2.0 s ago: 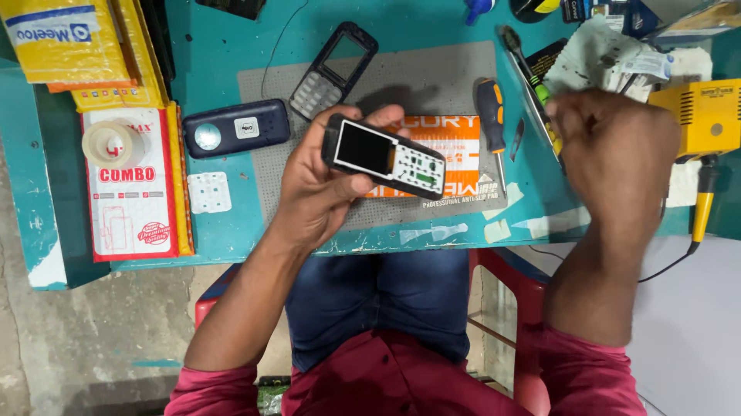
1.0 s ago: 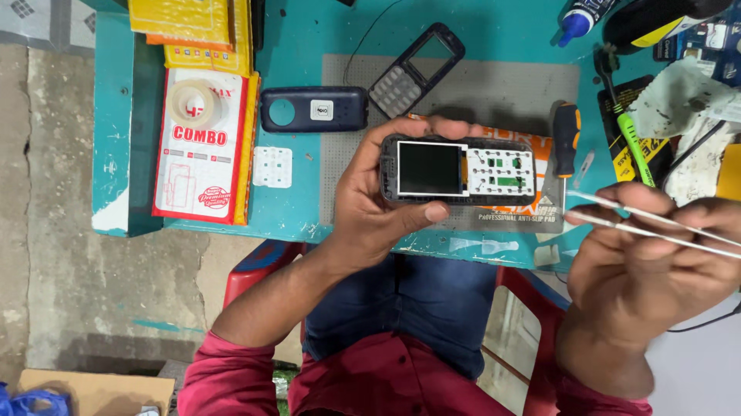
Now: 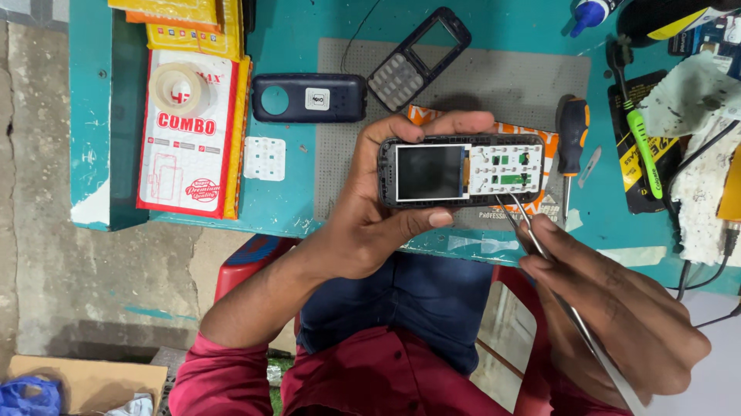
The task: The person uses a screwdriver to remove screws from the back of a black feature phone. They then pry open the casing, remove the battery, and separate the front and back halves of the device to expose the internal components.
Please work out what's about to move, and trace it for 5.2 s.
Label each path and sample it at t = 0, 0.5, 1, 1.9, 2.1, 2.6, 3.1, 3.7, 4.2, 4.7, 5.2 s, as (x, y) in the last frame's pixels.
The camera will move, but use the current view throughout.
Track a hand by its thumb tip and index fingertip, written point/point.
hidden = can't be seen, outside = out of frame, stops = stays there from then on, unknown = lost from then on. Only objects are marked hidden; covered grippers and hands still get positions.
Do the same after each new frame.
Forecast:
black feature phone body: (461, 171) (446, 149) (443, 138) (477, 142) (480, 151) (445, 140) (451, 128) (469, 144) (466, 139) (466, 134) (457, 131)
metal tweezers: (575, 310) (659, 201) (583, 135) stops
red phone battery: hidden hidden (457, 162) hidden hidden (536, 139) (517, 89) stops
yellow and white SIM card: hidden hidden hidden hidden hidden (457, 150) (465, 141) (480, 157) (476, 159) (478, 152) (461, 159)
left hand: (451, 216)/(422, 143) (426, 157)/(418, 101) (436, 117)/(441, 110) (468, 165)/(470, 132) (466, 169)/(470, 141) (435, 124)/(441, 111) (436, 128)/(444, 103) (450, 149)/(457, 112) (448, 143)/(456, 109) (449, 141)/(454, 110) (441, 137)/(447, 105)
right hand: (530, 255)/(545, 247) (634, 198)/(646, 196) (603, 143)/(656, 144) (468, 178)/(477, 170) (467, 185)/(473, 174) (555, 133)/(581, 120) (533, 115)/(536, 106) (478, 167)/(494, 146) (473, 168)/(484, 142) (479, 156)/(493, 140) (454, 159)/(499, 135)

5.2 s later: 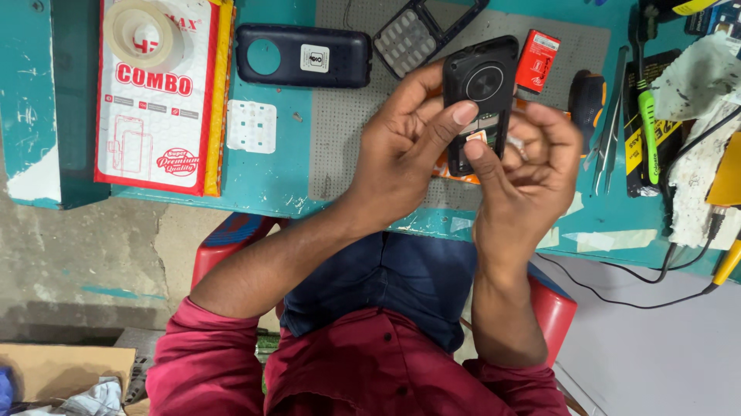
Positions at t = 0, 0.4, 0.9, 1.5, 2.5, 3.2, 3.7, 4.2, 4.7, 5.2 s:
black feature phone body: (478, 106) (479, 104) (450, 82) (47, 3) (448, 92) (505, 107) (501, 107) (454, 133) (460, 133) (488, 144)
metal tweezers: (613, 121) (613, 121) (613, 121) (613, 121) (613, 121) (613, 121) (613, 121) (613, 121) (613, 121) (655, 104)
yellow and white SIM card: (476, 139) (473, 135) (564, 134) (337, 43) (294, 55) stops
black and orange screwdriver: (587, 113) (587, 113) (587, 113) (587, 113) (587, 113) (609, 130) (649, 125) (640, 162) (678, 123) (678, 123)
left hand: (462, 112)/(468, 74) (465, 115)/(468, 73) (441, 96)/(441, 52) outside (415, 117)/(425, 51) (483, 154)/(492, 81) (480, 146)/(491, 86) (443, 94)/(475, 98) (434, 102)/(497, 68) (452, 154)/(516, 73)
right hand: (471, 139)/(525, 114) (457, 142)/(483, 129) (549, 137)/(563, 139) (343, 35)/(342, 28) (497, 165)/(478, 131) (577, 152)/(620, 129) (617, 144)/(658, 117) (581, 177)/(619, 140) (618, 144)/(629, 125) (621, 151)/(640, 133)

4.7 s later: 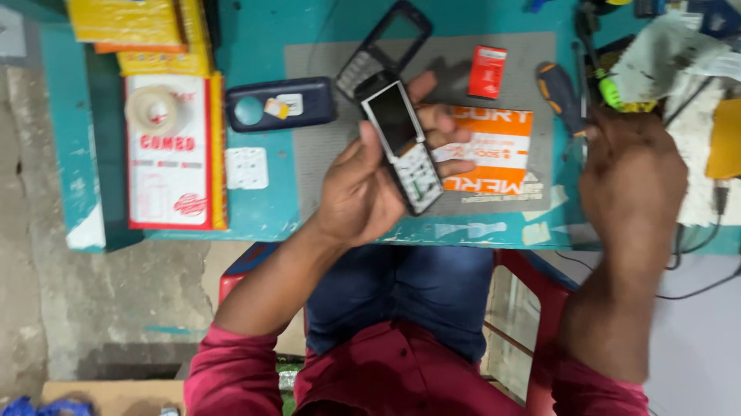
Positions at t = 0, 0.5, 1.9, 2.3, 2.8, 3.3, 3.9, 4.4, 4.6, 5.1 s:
black feature phone body: (399, 143) (408, 147) (429, 150) (428, 151) (432, 152) (430, 151) (431, 151) (426, 151) (428, 153) (417, 143)
metal tweezers: (580, 81) (598, 89) (590, 304) (539, 300) (548, 281) (508, 279) (498, 266) (504, 266) (530, 264) (513, 268)
left hand: (362, 121)/(426, 85) (365, 158)/(428, 86) (412, 194)/(426, 108) (423, 196)/(426, 114) (428, 200)/(427, 121) (433, 191)/(424, 118) (437, 178)/(427, 119) (436, 177)/(423, 121) (440, 183)/(428, 120) (426, 160)/(411, 115)
right hand: (588, 133)/(593, 113) (599, 140)/(612, 118) (541, 253)/(577, 249) (491, 259)/(517, 250) (495, 238)/(534, 235) (479, 242)/(486, 243) (473, 236)/(482, 242) (476, 241)/(487, 242) (492, 223)/(511, 238) (483, 256)/(498, 259)

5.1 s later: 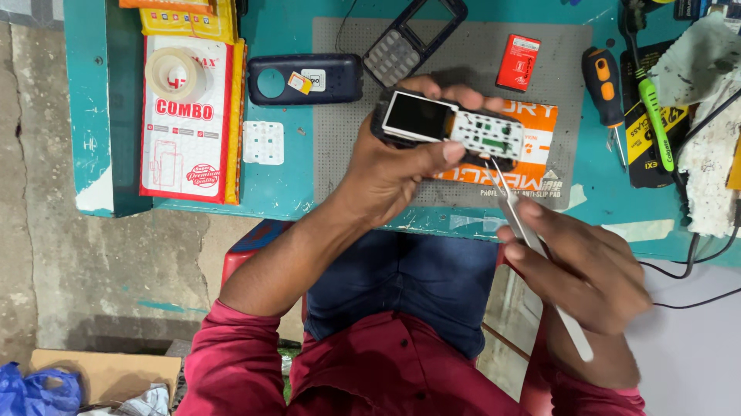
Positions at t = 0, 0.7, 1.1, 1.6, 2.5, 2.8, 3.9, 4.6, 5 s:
black feature phone body: (446, 128) (433, 137) (441, 144) (463, 169) (469, 161) (474, 162) (473, 162) (473, 185) (479, 186)
metal tweezers: (540, 259) (625, 117) (570, 127) stops
left hand: (455, 146)/(442, 100) (454, 173)/(419, 117) (463, 182)/(433, 123) (475, 209)/(467, 149) (478, 198)/(474, 135) (480, 199)/(476, 132) (486, 198)/(479, 137) (497, 231)/(504, 167) (497, 234)/(508, 174)
right hand: (503, 247)/(519, 251) (593, 154)/(624, 113) (565, 161)/(592, 127) (509, 218)/(525, 192) (530, 190)/(551, 188) (540, 186)/(561, 181) (528, 178)/(549, 168) (483, 192)/(497, 178) (488, 195)/(504, 184)

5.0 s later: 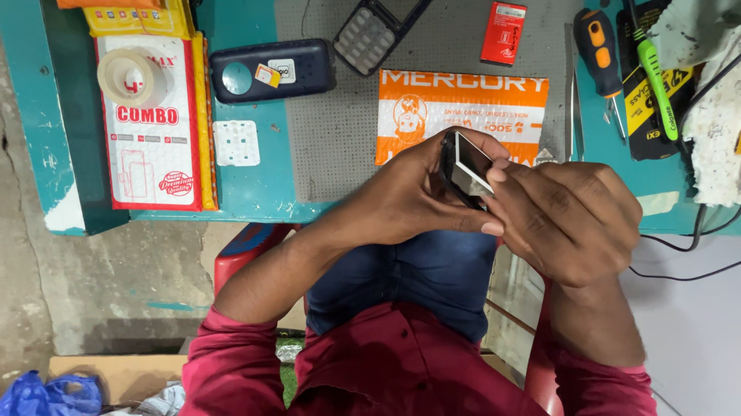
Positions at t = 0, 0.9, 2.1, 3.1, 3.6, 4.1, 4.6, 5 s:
black feature phone body: (469, 176) (473, 179) (481, 181) (477, 187) stops
left hand: (492, 229)/(504, 158) (490, 231)/(504, 166) (474, 217)/(499, 141) (472, 228)/(504, 152) (479, 228)/(511, 149) (475, 231)/(503, 165) (468, 233)/(503, 162) (472, 234)/(505, 157)
right hand: (479, 186)/(495, 175) (477, 185)/(489, 177) (491, 178)/(499, 190) (491, 191)/(494, 203) (482, 195)/(486, 198) (483, 205)/(483, 200) (485, 201)/(494, 199) (485, 203)/(499, 207)

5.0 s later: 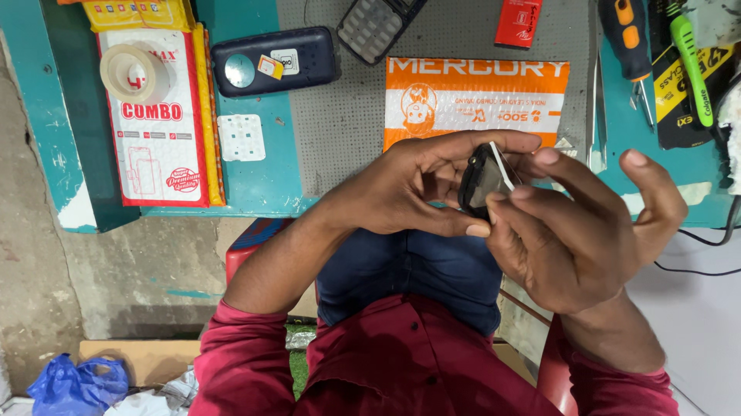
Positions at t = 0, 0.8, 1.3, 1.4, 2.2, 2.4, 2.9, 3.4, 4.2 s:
black feature phone body: (487, 186) (479, 186) (479, 188) (477, 187) (451, 187) (449, 187) (474, 193) (486, 202) (430, 171)
left hand: (478, 232)/(515, 149) (469, 229)/(500, 152) (457, 217)/(490, 134) (451, 217)/(483, 134) (424, 221)/(452, 133) (423, 217)/(451, 127) (470, 229)/(502, 150) (478, 227)/(514, 157) (426, 207)/(469, 131)
right hand: (493, 199)/(508, 204) (469, 200)/(486, 205) (484, 233)/(534, 196) (521, 212)/(545, 205) (505, 259)/(521, 249) (497, 264)/(517, 253) (473, 233)/(484, 209) (487, 214)/(483, 208) (425, 180)/(425, 180)

